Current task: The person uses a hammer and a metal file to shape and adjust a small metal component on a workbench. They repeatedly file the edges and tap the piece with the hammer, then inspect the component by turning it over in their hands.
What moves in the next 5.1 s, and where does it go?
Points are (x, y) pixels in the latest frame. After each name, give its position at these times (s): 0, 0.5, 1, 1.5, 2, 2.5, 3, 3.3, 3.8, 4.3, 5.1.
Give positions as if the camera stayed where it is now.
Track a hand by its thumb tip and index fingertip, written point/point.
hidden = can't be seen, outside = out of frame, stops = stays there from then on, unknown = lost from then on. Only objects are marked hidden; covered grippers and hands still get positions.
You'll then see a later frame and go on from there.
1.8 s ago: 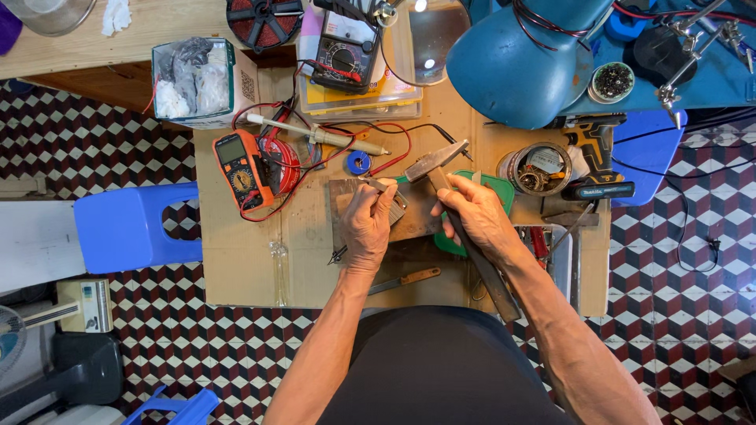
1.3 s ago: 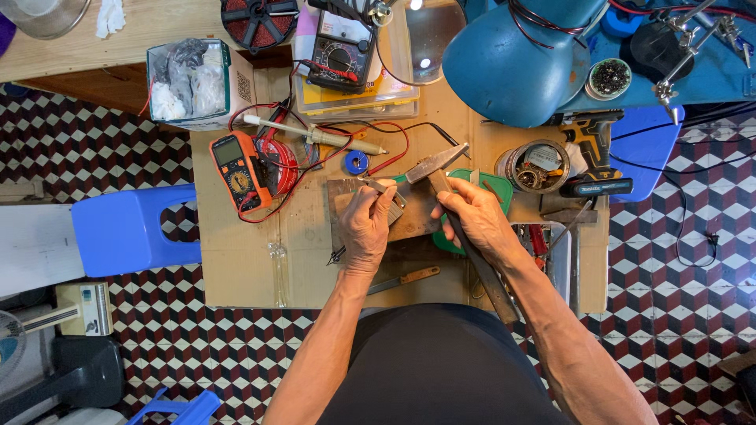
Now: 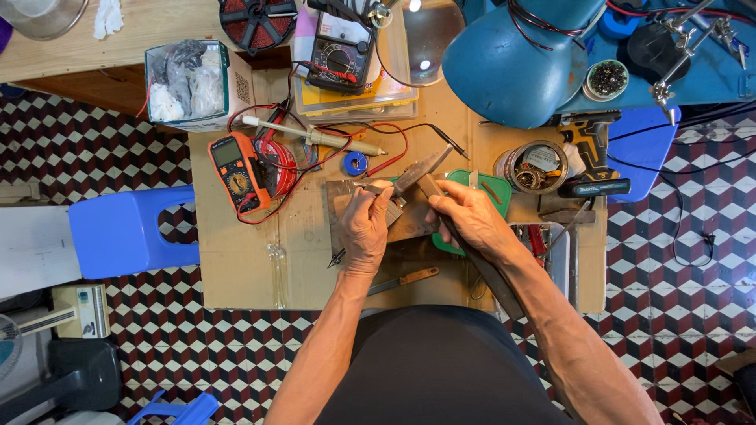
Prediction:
right hand: (435, 197)/(425, 191) (440, 191)/(429, 182) (436, 196)/(425, 185) (431, 197)/(421, 196) (436, 193)/(426, 188) (443, 193)/(431, 184) (440, 193)/(433, 177) (438, 194)/(426, 184) (430, 198)/(422, 203) (434, 193)/(429, 199) (440, 194)/(428, 186)

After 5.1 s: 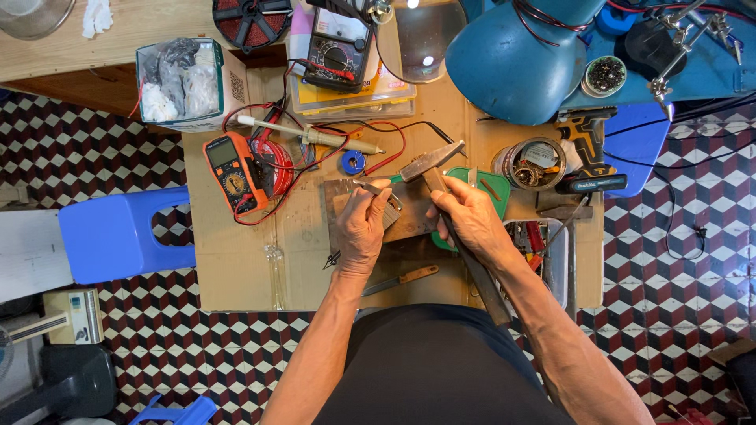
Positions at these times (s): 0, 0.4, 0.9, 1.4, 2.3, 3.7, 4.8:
thin metal file: (373, 189) (373, 189) (369, 190) (370, 190) (371, 190) (351, 190) (368, 197)
right hand: (437, 192)/(425, 185) (428, 196)/(419, 194) (427, 199)/(421, 206) (422, 199)/(413, 195) (433, 193)/(422, 185) (442, 193)/(430, 189) (429, 196)/(418, 195)

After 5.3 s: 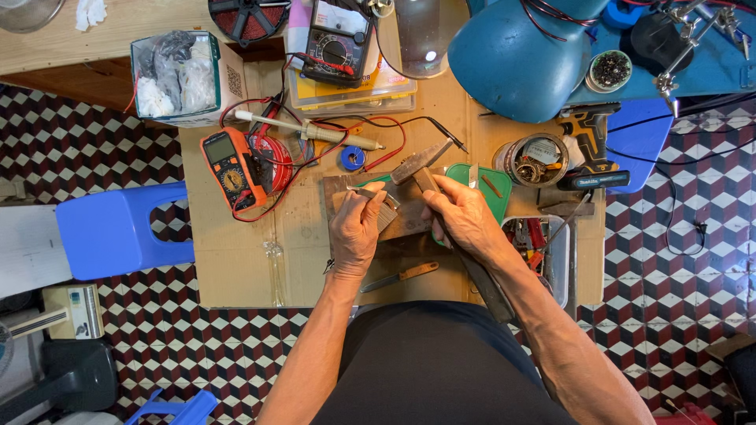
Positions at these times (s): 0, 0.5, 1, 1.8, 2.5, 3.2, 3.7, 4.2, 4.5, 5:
hammer with wooden handle: (452, 226) (451, 230) (451, 234) (446, 233) (520, 296) (508, 320) stops
thin metal file: (366, 192) (369, 194) (366, 197) (346, 200) (276, 275) (296, 248) (348, 193) (369, 176) (362, 178) (362, 178)
small metal transformer with copper coil: (382, 211) (382, 211) (382, 211) (382, 211) (382, 211) (389, 228) (405, 214) stops
left hand: (382, 195)/(378, 184) (383, 196)/(379, 187) (380, 196)/(376, 189) (366, 200)/(362, 189) (281, 285)/(281, 282) (301, 261)/(303, 256) (362, 209)/(369, 215) (373, 190)/(390, 195) (372, 197)/(386, 186) (374, 196)/(386, 185)
right hand: (428, 192)/(417, 189) (421, 198)/(414, 204) (422, 202)/(417, 214) (427, 197)/(413, 190) (507, 287)/(520, 270) (368, 238)/(352, 219) (402, 225)/(400, 179) (406, 218)/(406, 170) stops

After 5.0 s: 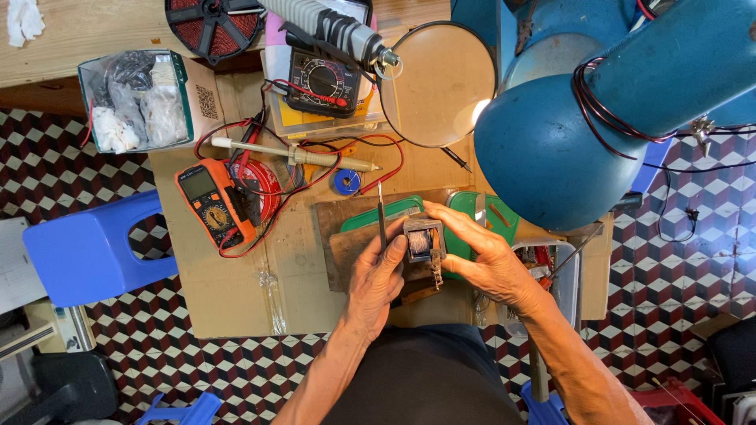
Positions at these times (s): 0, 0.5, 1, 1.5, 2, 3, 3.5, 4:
hammer with wooden handle: (536, 342) (536, 342) hidden hidden hidden (563, 365) (571, 391) (571, 391)
thin metal file: (382, 218) (380, 221) (376, 223) (374, 224) (373, 228) (417, 288) (455, 325) (437, 286)
small metal transformer with copper coil: (423, 241) (421, 243) (417, 243) (414, 239) (406, 248) (413, 307) stops
left hand: (399, 243)/(408, 222) (398, 245)/(407, 226) (393, 245)/(405, 230) (387, 241)/(403, 235) (370, 255)/(388, 262) (420, 303)/(423, 288) (444, 349)/(452, 327) (434, 311)/(423, 305)
right hand: (435, 265)/(430, 208) (438, 268)/(430, 206) (432, 269)/(426, 206) (427, 265)/(423, 208) (417, 272)/(419, 224) (562, 354)/(542, 341) (458, 341)/(447, 330) (436, 316)/(427, 309)

